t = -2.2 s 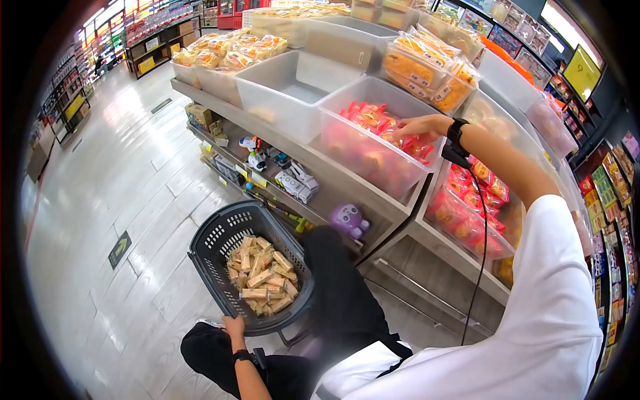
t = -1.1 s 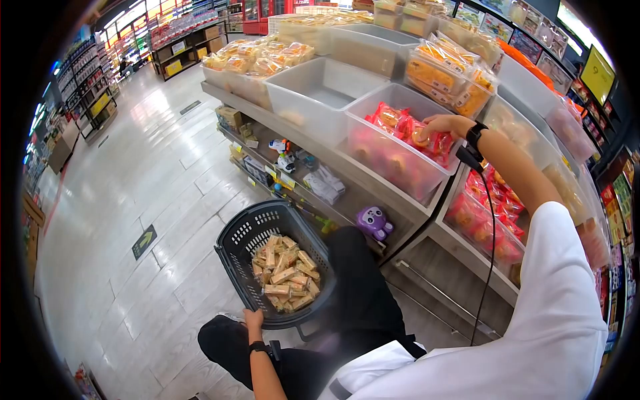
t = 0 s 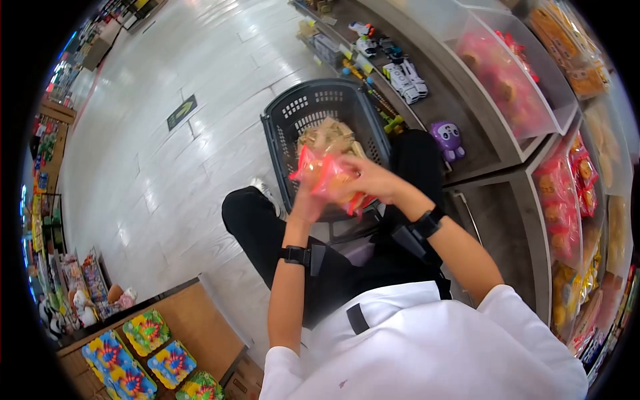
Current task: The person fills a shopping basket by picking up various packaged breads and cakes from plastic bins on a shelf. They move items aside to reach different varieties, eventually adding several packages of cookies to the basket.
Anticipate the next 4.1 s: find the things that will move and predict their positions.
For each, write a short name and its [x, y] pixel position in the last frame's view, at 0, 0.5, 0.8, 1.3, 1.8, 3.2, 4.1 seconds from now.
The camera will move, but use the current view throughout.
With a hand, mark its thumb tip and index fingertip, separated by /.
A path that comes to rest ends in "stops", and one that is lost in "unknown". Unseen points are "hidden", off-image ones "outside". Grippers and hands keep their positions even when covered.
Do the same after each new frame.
bunch of red-wrapped cakes: [340, 185] [375, 169] [373, 168] [374, 168] [374, 166] [353, 161] [353, 161]
bunch of red-wrapped cakes: [313, 170] [300, 187] [289, 187] [298, 181] [314, 184] [338, 185] [338, 185]
left hand: [300, 167]/[324, 152] [298, 173]/[307, 171] [294, 176]/[293, 169] [312, 178]/[304, 174] [310, 177]/[300, 165] [321, 178]/[321, 172] [316, 186]/[316, 176]
right hand: [340, 190]/[333, 168] [376, 152]/[365, 156] [378, 149]/[368, 153] [380, 148]/[370, 150] [381, 146]/[371, 147] [572, 323]/[583, 322] [539, 41]/[541, 42]

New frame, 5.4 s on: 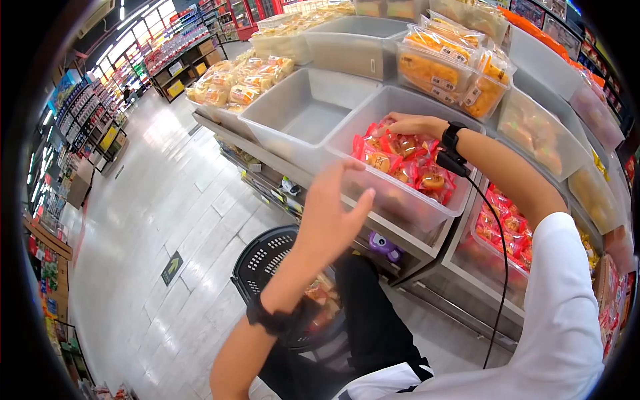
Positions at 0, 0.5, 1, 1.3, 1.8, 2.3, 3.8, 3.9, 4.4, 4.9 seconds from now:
bunch of red-wrapped cakes: [403, 143] [403, 148] [413, 147] [416, 141] [459, 128] [543, 252] [310, 282] [320, 287] [321, 291] [327, 286]
bunch of red-wrapped cakes: hidden hidden [385, 150] [382, 151] [383, 151] [366, 115] [248, 314] [250, 312] [239, 308] [252, 310]
left hand: [367, 192]/[358, 166] [379, 156]/[371, 126] [379, 173]/[388, 138] [378, 173]/[385, 147] [382, 163]/[387, 147] [364, 142]/[366, 101] [242, 312]/[242, 304] [242, 310]/[243, 303] [234, 307]/[235, 297] [248, 307]/[251, 302]
right hand: [378, 130]/[384, 126] [384, 139]/[380, 124] [414, 144]/[400, 136] [422, 145]/[407, 137] [474, 143]/[458, 126] [556, 295]/[546, 223] [301, 284]/[295, 275] [309, 288]/[304, 280] [309, 290]/[307, 283] [313, 273]/[306, 274]

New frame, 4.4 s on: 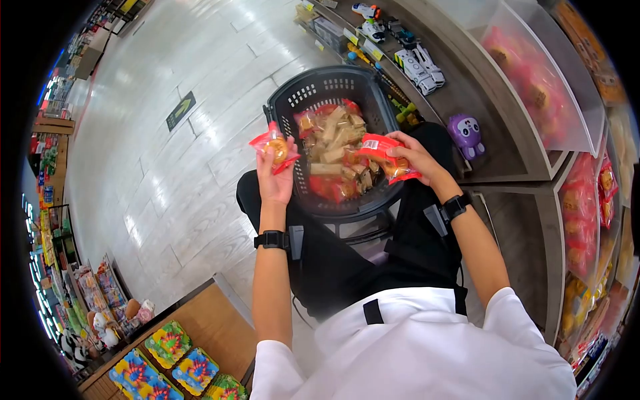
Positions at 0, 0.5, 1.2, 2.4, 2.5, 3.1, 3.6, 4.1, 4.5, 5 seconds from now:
bunch of red-wrapped cakes: [387, 157] [401, 152] [372, 156] [357, 158] stops
bunch of red-wrapped cakes: [275, 148] [290, 155] [315, 115] stops
left hand: [267, 146]/[270, 132] [285, 150]/[289, 145] [270, 150]/[278, 138] [283, 145]/[294, 135] [284, 144]/[295, 135] [279, 147]/[288, 138] [280, 146]/[289, 138] [279, 146]/[286, 138] [276, 148]/[281, 140] [276, 149]/[280, 140]
right hand: [389, 148]/[383, 139] [407, 127]/[392, 125] [394, 135]/[384, 136] unknown

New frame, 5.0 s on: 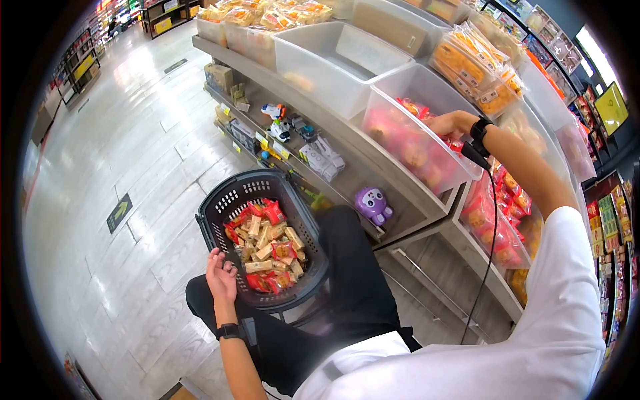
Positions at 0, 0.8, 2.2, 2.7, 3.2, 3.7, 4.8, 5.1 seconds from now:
bunch of red-wrapped cakes: hidden hidden [451, 139] [450, 143] [451, 144] [453, 142] [449, 111] [262, 248]
bunch of red-wrapped cakes: hidden hidden hidden hidden hidden hidden [473, 159] [274, 260]
left hand: [214, 254]/[215, 247] [213, 253]/[215, 245] [211, 252]/[214, 245] [210, 251]/[213, 246] [211, 251]/[213, 245] [211, 251]/[213, 245] [215, 250]/[220, 242] [226, 253]/[247, 241]
right hand: [417, 137]/[406, 129] [417, 143]/[410, 140] [427, 132]/[419, 125] [421, 141]/[417, 139] [413, 140]/[415, 154] [418, 131]/[415, 131] [469, 71]/[452, 59] [250, 252]/[257, 218]

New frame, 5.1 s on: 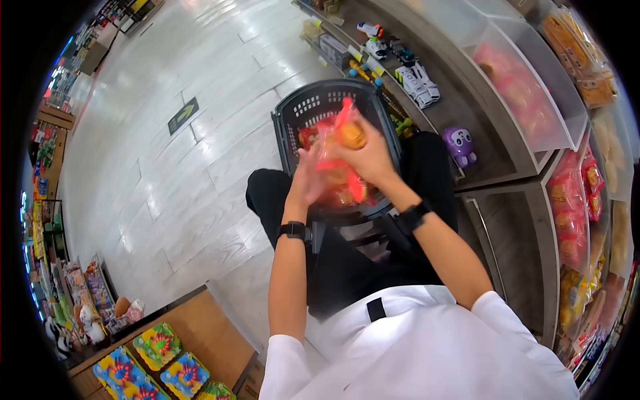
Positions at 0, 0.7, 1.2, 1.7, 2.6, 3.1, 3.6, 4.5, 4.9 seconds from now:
bunch of red-wrapped cakes: [342, 152] [306, 174] [308, 176] [308, 175] [318, 136] [323, 119] stops
bunch of red-wrapped cakes: [353, 165] [392, 185] [390, 196] [366, 193] stops
left hand: [303, 144]/[328, 138] [303, 148]/[317, 153] [305, 148]/[319, 153] [307, 148]/[319, 152] [294, 147]/[298, 132] [301, 146]/[304, 129] [305, 144]/[308, 130] [308, 148]/[305, 135] unknown
right hand: [335, 144]/[349, 112] [384, 151]/[383, 153] [395, 152]/[390, 161] [392, 152]/[389, 159] [384, 158]/[383, 166] [472, 139]/[470, 142] [547, 73]/[550, 61] [552, 102]/[550, 100] [542, 101]/[531, 96]

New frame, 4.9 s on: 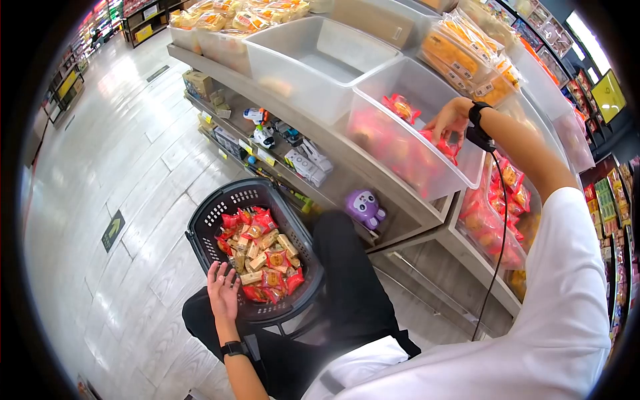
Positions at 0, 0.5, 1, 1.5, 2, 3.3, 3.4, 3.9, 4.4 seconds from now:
bunch of red-wrapped cakes: [442, 142] [437, 137] [435, 93] [231, 277] [235, 292] [229, 279] stops
bunch of red-wrapped cakes: hidden hidden hidden hidden hidden [437, 140] [437, 131] [424, 134] [434, 130]
right hand: [431, 142]/[421, 136] [413, 133]/[418, 146] [437, 97]/[432, 87] [247, 289]/[239, 261] [296, 292]/[287, 255] [419, 134]/[422, 139] [421, 121]/[416, 128] [403, 132]/[401, 139] [419, 134]/[414, 126]

